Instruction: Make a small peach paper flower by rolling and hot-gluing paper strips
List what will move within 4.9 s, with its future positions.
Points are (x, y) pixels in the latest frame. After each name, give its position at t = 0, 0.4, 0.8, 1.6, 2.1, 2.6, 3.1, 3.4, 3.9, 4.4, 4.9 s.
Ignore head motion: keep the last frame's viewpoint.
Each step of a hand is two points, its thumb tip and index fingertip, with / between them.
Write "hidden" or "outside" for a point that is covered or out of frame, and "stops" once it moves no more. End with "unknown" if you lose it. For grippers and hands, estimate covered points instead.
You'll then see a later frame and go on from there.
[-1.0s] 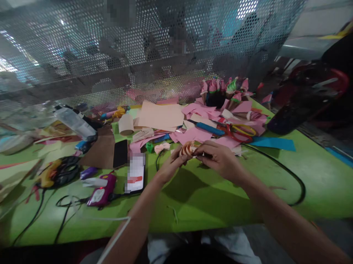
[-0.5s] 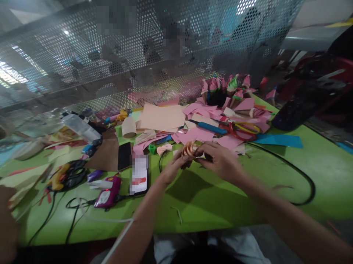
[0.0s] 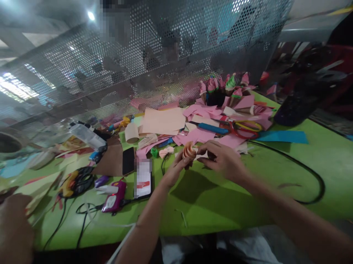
peach rolled paper flower: (189, 151) (187, 147) (189, 149) (193, 150) (193, 151) (192, 150) (192, 150) (191, 152) (197, 152) stops
left hand: (188, 158)/(191, 147) (191, 160)/(191, 152) (195, 159)/(190, 152) (196, 160)/(191, 154) (196, 162)/(192, 152) (196, 157)/(194, 154) (194, 156)/(193, 154) (193, 156)/(194, 153) (198, 158)/(200, 152) (199, 158)/(199, 148) (197, 157)/(200, 149)
right hand: (200, 158)/(197, 155) (201, 154)/(199, 157) (199, 156)/(193, 156) (198, 157)/(197, 159) (198, 157)/(198, 160) (199, 160)/(195, 161) (200, 159)/(195, 160) (198, 160)/(195, 164) (200, 164)/(201, 163) stops

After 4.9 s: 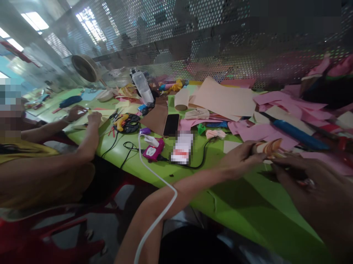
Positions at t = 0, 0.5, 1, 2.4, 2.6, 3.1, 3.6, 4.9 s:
peach rolled paper flower: (269, 148) (266, 144) (264, 144) (261, 144) (260, 144) (264, 145) (262, 145) (249, 141)
left hand: (269, 153)/(269, 145) (266, 150)/(266, 143) (265, 151)/(265, 145) (265, 152)/(262, 144) (267, 154)/(262, 144) (267, 153)/(265, 145) (267, 154)/(264, 146) (253, 145)/(254, 142)
right hand: (274, 164)/(271, 161) (269, 165)/(265, 156) (268, 165)/(265, 158) (269, 165)/(265, 158) (268, 165)/(265, 159) (271, 165)/(267, 158) (269, 168)/(263, 159) (275, 164)/(262, 151)

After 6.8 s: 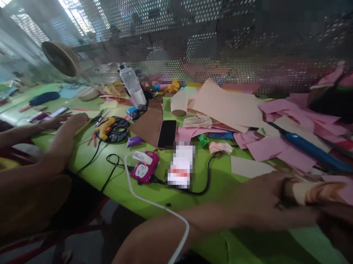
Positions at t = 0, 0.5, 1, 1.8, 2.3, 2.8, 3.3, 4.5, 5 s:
peach rolled paper flower: hidden (313, 201) (291, 181) (271, 167) (262, 163) (266, 164) (269, 166) (260, 159) (260, 157)

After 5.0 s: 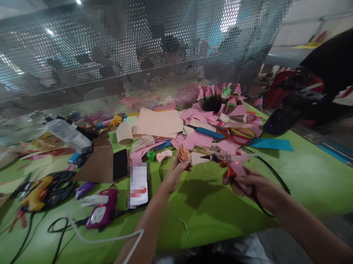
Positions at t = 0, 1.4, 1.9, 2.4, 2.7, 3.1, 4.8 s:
pink hot glue gun: (232, 164) (221, 159) (221, 160) (221, 161) (221, 161) (222, 159) (240, 170)
right hand: (233, 178)/(230, 176) (221, 170)/(226, 178) (222, 171)/(236, 179) unknown

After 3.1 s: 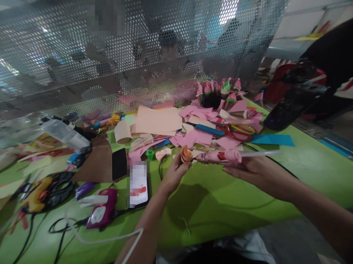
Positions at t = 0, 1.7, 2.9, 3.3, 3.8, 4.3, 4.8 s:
pink hot glue gun: (222, 157) (240, 166) (244, 167) stops
right hand: (223, 166)/(240, 175) (241, 171)/(257, 182) (202, 169)/(189, 163) (201, 170)/(191, 163) (201, 171)/(192, 164) (200, 173)/(190, 165) (205, 170)/(193, 164)

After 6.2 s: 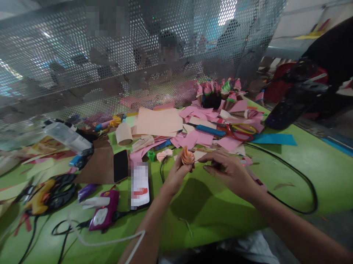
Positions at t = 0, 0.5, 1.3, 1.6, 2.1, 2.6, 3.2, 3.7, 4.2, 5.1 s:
left hand: (192, 165)/(193, 151) (192, 166)/(192, 149) (192, 164)/(192, 156) (191, 164)/(191, 154) (193, 164)/(192, 154) (190, 163)/(191, 154) (193, 166)/(195, 153) (194, 165)/(193, 151) (193, 167)/(192, 153) (186, 159)/(178, 152)
right hand: (206, 165)/(199, 163) (203, 163)/(195, 164) (200, 161)/(194, 162) (200, 161)/(194, 162) (199, 163)/(191, 163) (200, 160)/(198, 158) (194, 166)/(191, 156) (195, 164)/(189, 154) (195, 165)/(188, 155) (195, 160)/(193, 154)

